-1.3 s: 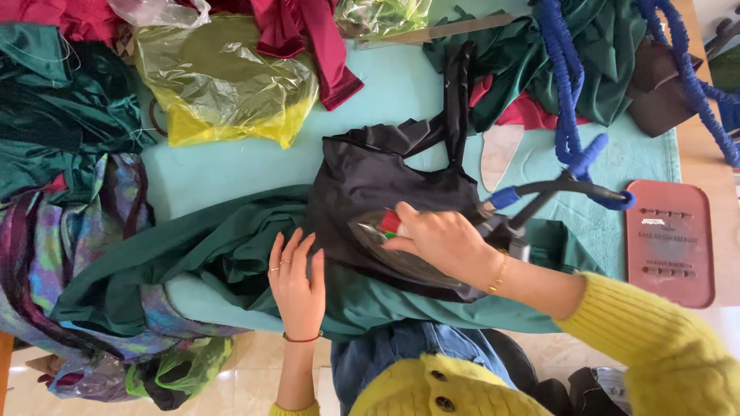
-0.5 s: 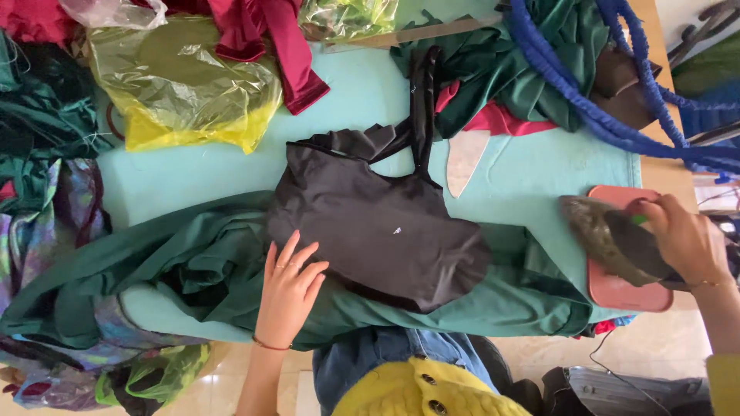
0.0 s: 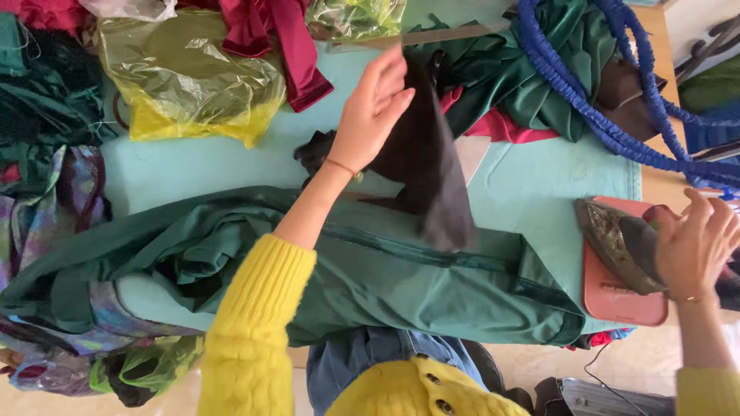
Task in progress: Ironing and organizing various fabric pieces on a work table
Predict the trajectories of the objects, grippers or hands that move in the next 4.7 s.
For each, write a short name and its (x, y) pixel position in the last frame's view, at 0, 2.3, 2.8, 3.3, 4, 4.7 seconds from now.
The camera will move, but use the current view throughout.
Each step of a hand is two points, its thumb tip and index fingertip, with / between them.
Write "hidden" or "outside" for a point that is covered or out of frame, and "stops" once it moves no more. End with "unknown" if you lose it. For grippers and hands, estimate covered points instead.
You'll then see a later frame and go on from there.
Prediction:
steam iron with red handle: (634, 245) (590, 253) stops
black satin pressing cloth: (425, 150) (397, 133) (397, 133) (397, 133) (380, 127) (403, 138)
long dark green garment: (335, 272) (236, 298) (288, 272) (252, 261) (262, 294) (262, 294)
left hand: (412, 94)/(399, 50) (211, 292)/(202, 283) (281, 209)/(272, 196) (339, 277)/(326, 243) (360, 206)/(359, 175) (306, 126)/(282, 140)
right hand: (659, 208)/(693, 191) (673, 352)/(659, 366) (499, 206)/(502, 203) (426, 237)/(433, 205) (436, 149)/(429, 147) (521, 91)/(520, 104)

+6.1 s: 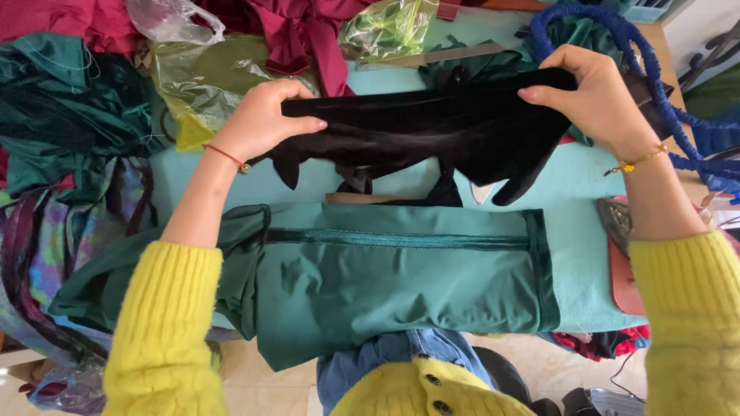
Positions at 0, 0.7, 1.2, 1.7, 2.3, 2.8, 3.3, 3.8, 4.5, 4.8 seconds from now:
steam iron with red handle: (622, 225) (622, 225) (622, 225) (622, 225) (652, 240) (427, 246) (368, 225) (396, 227) (402, 229) (405, 231)
black satin pressing cloth: (422, 129) (416, 199) (415, 237) (417, 243) (416, 245) (372, 234) (363, 223) (361, 230) (395, 213) (395, 213)
left hand: (322, 123)/(315, 106) (297, 229)/(314, 228) (403, 282)/(392, 237) (405, 282)/(392, 239) (425, 280)/(405, 241) (339, 263)/(316, 238) (316, 261)/(300, 240) (318, 260)/(301, 239) (307, 254)/(300, 233) (309, 260)/(304, 239)
right hand: (525, 91)/(541, 83) (578, 230)/(586, 217) (419, 279)/(416, 234) (434, 285)/(427, 242) (658, 233)/(677, 218) (441, 254)/(442, 236) (366, 247)/(387, 231) (405, 263)/(414, 230) (342, 254)/(370, 224) (341, 256)/(370, 228)

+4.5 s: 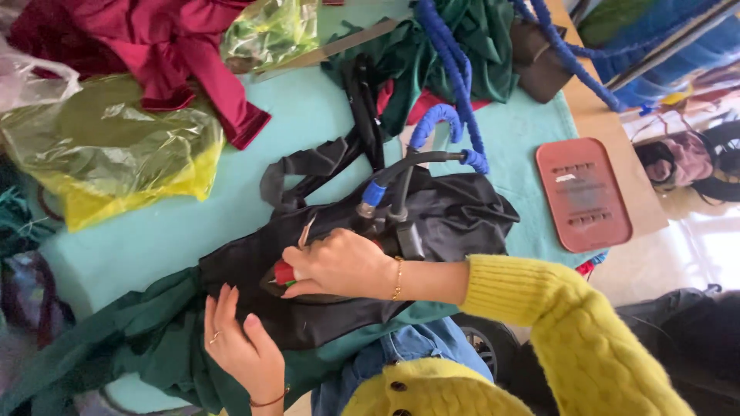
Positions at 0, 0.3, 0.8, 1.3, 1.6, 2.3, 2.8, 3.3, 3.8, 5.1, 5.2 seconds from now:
steam iron with red handle: (330, 274) (338, 272) (325, 276) (291, 293) (294, 297) (546, 210) (584, 195) (579, 201) stops
black satin pressing cloth: (347, 231) (347, 231) (347, 231) (347, 231) (347, 231) (347, 231) (393, 215) (347, 142) stops
long dark green garment: (156, 335) (156, 335) (156, 335) (156, 335) (156, 335) (156, 335) (156, 335) (156, 335) (285, 297) (275, 320) (274, 320)
left hand: (246, 315)/(234, 291) (248, 325)/(240, 298) (240, 337)/(238, 307) (234, 348)/(235, 317) (257, 338)/(261, 317) (340, 329)/(341, 329) (322, 197)/(322, 205) (366, 207)/(358, 197) (382, 241)/(379, 238) (293, 265)/(275, 237) (294, 265)/(275, 236)
right hand: (287, 299)/(308, 256) (287, 301)/(309, 260) (286, 293)/(306, 257) (290, 296)/(312, 260) (309, 293)/(329, 259) (560, 178)/(564, 172) (593, 160)/(604, 164) (501, 197)/(498, 181) (415, 229)/(399, 201) (409, 192)/(410, 195) (409, 192)/(411, 196)

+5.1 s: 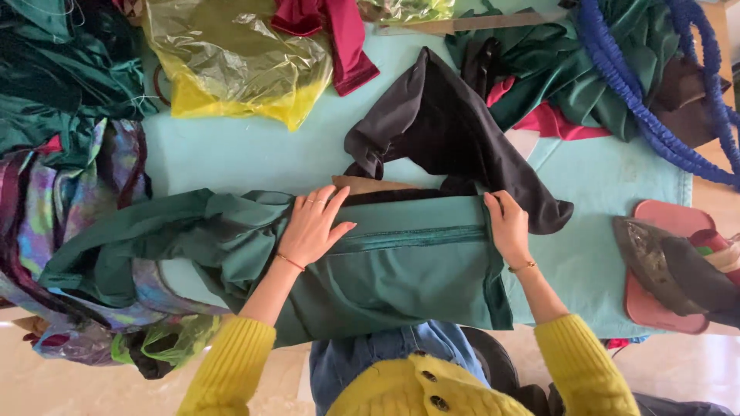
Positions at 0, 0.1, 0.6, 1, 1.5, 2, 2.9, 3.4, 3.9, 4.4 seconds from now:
steam iron with red handle: (676, 268) (676, 268) (676, 268) (676, 268) (676, 268) (676, 268) (676, 268) (676, 268) (675, 271) (526, 261)
black satin pressing cloth: (445, 121) (445, 121) (443, 119) (439, 124) (501, 183) (499, 148) (420, 240) (423, 238) (419, 239) (405, 233)
long dark green garment: (330, 266) (329, 266) (233, 249) stops
left hand: (353, 222)/(347, 190) (354, 223)/(347, 189) (376, 216)/(375, 199) (420, 197)/(424, 176) (477, 187)/(477, 171) (414, 160)/(402, 141) (378, 311)/(372, 286) (399, 285)/(362, 234) (423, 286)/(405, 244) (413, 285)/(387, 248)
right hand: (487, 196)/(486, 200) (487, 196)/(487, 201) (487, 166)/(498, 166) (500, 154)/(505, 152) (548, 191)/(547, 160) (605, 133)/(604, 127) (531, 262)/(527, 236) (454, 272)/(452, 227) (679, 258)/(713, 237) (519, 262)/(530, 248)

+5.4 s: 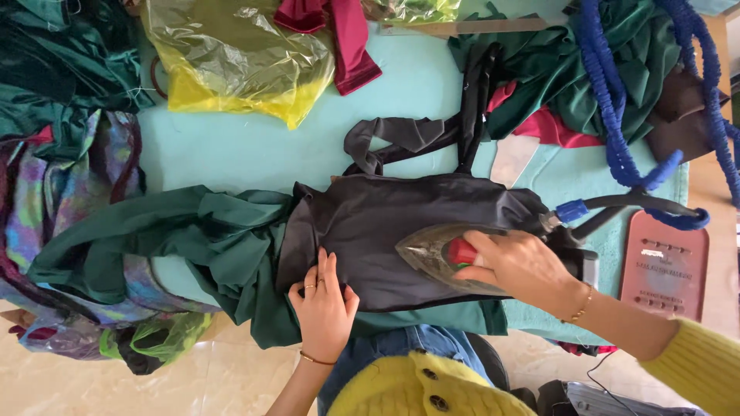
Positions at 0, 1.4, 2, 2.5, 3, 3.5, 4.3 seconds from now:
steam iron with red handle: (474, 260) (479, 260) (424, 251) (423, 257) (488, 270) (672, 281) (676, 282)
black satin pressing cloth: (387, 231) (406, 233) (429, 225) (429, 225) (429, 225) (508, 250) (532, 115)
left hand: (343, 288)/(332, 257) (340, 285)/(332, 265) (355, 281)/(339, 263) (359, 285)/(346, 273) (395, 315)/(379, 296) (396, 299)/(393, 300) (429, 114)/(432, 92)
right hand: (458, 278)/(473, 247) (455, 269)/(480, 251) (374, 266)/(410, 244) (379, 272)/(410, 242) (449, 281)/(473, 251) (685, 253)/(679, 255) (574, 255)/(577, 245)

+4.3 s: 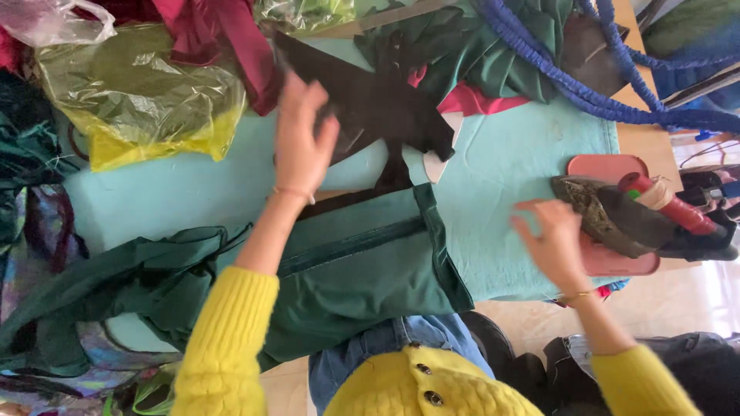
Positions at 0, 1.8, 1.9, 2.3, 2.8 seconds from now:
black satin pressing cloth: (370, 104) (184, 168) stops
long dark green garment: (306, 283) (270, 286) (258, 238) (291, 236) (276, 269)
left hand: (331, 118)/(326, 97) (148, 279)/(132, 292) (65, 257)/(47, 271) (147, 360)/(156, 329) (253, 263)/(253, 249)
right hand: (515, 218)/(516, 208) (587, 150)/(578, 128) (540, 115)/(530, 77) (516, 245)/(522, 231) (446, 200)/(441, 191)

